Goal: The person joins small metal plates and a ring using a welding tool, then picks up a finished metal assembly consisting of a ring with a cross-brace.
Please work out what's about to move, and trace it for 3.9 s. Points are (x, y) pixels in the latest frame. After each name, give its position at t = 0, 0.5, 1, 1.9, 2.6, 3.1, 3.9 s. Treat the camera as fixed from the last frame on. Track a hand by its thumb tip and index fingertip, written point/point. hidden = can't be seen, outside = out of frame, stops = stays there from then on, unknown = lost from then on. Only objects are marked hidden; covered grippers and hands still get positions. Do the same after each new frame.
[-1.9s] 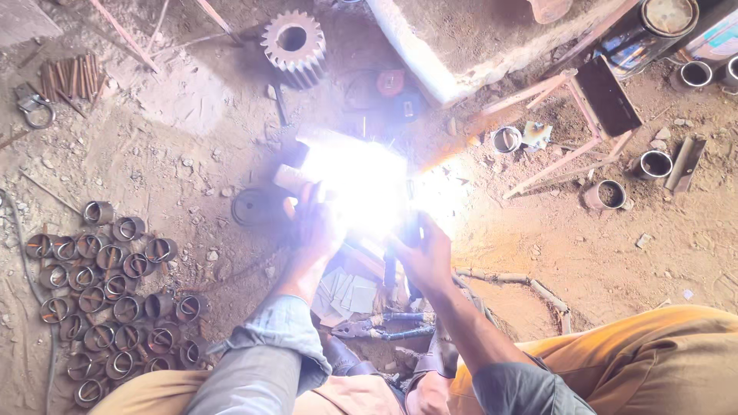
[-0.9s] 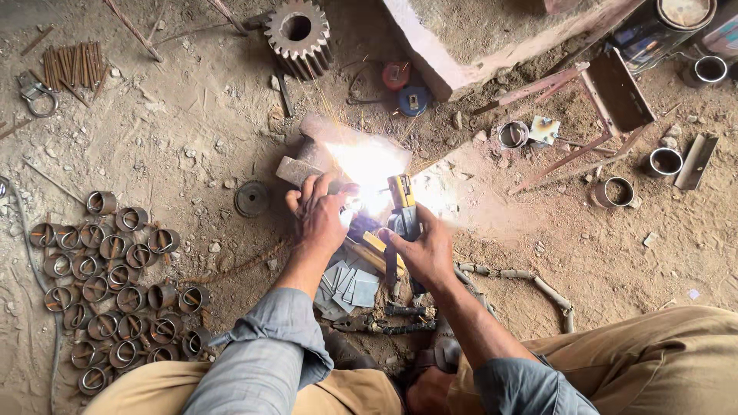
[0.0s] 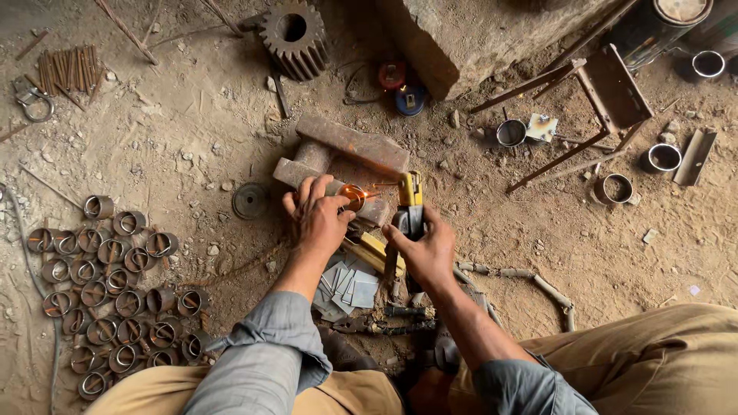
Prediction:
yellow and black welding electrode holder: (411, 211) (400, 215) (418, 209) (471, 227) (459, 218) (447, 221) (420, 226)
left hand: (351, 218)/(347, 203) (352, 219)/(347, 204) (351, 218)/(349, 202) (355, 207)/(358, 167) (337, 196)/(342, 192) (357, 210)/(359, 210) (366, 263)/(358, 226)
right hand: (389, 229)/(403, 215) (378, 236)/(393, 224) (391, 224)/(407, 213) (437, 246)/(455, 235) (428, 237)/(446, 227) (418, 239)/(434, 232) (395, 242)/(411, 235)

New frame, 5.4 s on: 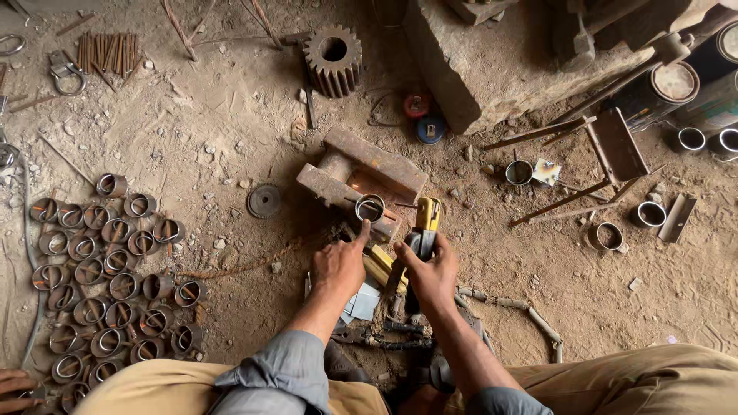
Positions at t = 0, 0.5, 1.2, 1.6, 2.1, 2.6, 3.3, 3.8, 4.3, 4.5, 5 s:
yellow and black welding electrode holder: (423, 235) (417, 237) (428, 235) (416, 235) (412, 236) (432, 229) (528, 214) (590, 233) (562, 227) stops
left hand: (351, 262)/(365, 222) (351, 256)/(365, 219) (349, 258)/(364, 217) (347, 258)/(364, 215) (347, 258)/(363, 215) (347, 257)/(364, 215) (363, 253)/(365, 210) (364, 233)/(362, 226) (356, 251)/(350, 252) (349, 280)/(342, 268) (348, 293)/(364, 280)
right hand: (399, 248)/(413, 244) (391, 251)/(405, 243) (398, 245)/(412, 245) (391, 247)/(405, 242) (386, 249)/(401, 242) (403, 237)/(415, 233) (494, 221)/(513, 217) (548, 250)/(571, 236) (528, 241)/(542, 232) (525, 242)/(539, 232) (524, 246)/(543, 238)

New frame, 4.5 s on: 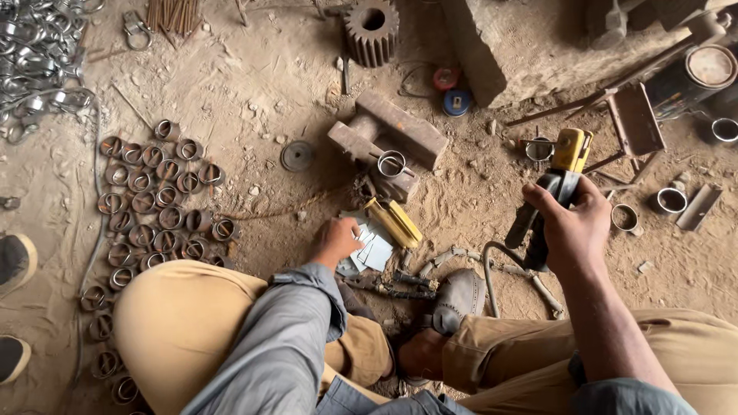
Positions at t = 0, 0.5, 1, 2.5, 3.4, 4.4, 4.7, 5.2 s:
yellow and black welding electrode holder: (560, 182) (560, 183) (556, 183) (549, 186) (541, 186) stops
small square metal plate: hidden hidden (377, 236) (395, 166) stops
left hand: (363, 243)/(358, 232) (361, 256)/(377, 246) (374, 236)/(376, 231) (385, 171)/(378, 168) (405, 181)/(375, 159) stops
right hand: (529, 192)/(542, 186) (528, 194)/(545, 190) (523, 196)/(541, 191) (517, 200)/(536, 190) (511, 202)/(530, 190) stops

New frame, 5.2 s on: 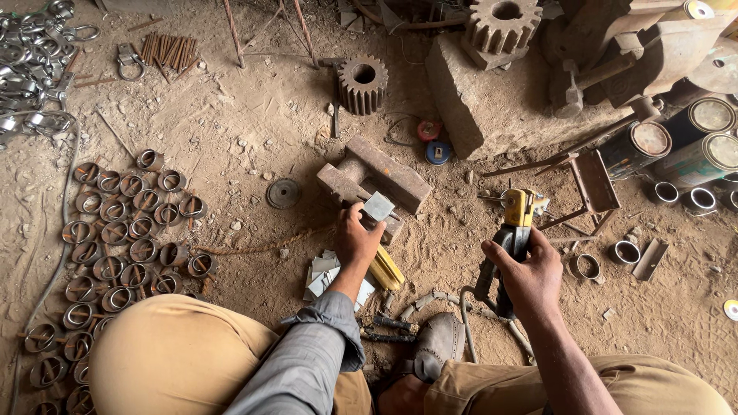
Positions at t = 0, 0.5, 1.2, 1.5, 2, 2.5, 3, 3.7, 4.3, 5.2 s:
dark-handled pliers: (384, 331) (384, 331) (384, 331) (384, 331) (384, 331) (384, 331) (384, 331) (384, 331) (377, 332) (364, 260)
left hand: (382, 225)/(360, 206) (382, 225)/(360, 206) (383, 224)/(358, 203) (365, 223)/(356, 210) (367, 231)/(369, 213) (368, 236)/(372, 209) (366, 233)/(370, 209) (370, 224)/(368, 205) (384, 333)/(393, 321) (367, 271)/(379, 265)

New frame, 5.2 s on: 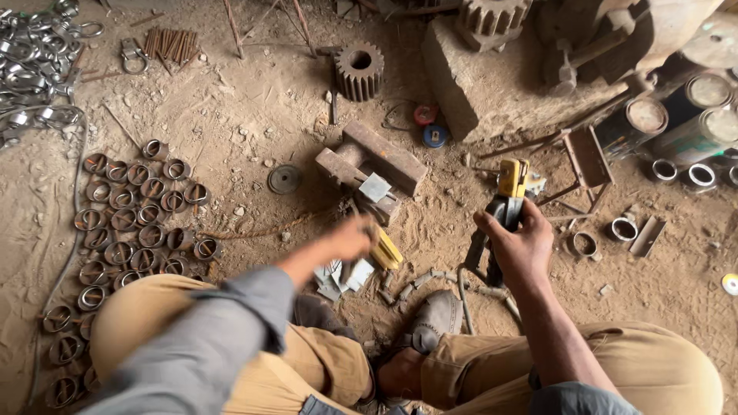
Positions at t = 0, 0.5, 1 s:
yellow and black welding electrode holder: (507, 204) (491, 204) (450, 205)
dark-handled pliers: (363, 227) (355, 150) (358, 123)
left hand: (369, 245)/(380, 239) (353, 140)/(347, 143) (350, 114)/(351, 140)
right hand: (481, 218)/(496, 213) (466, 218)/(485, 204) (429, 218)/(449, 205)

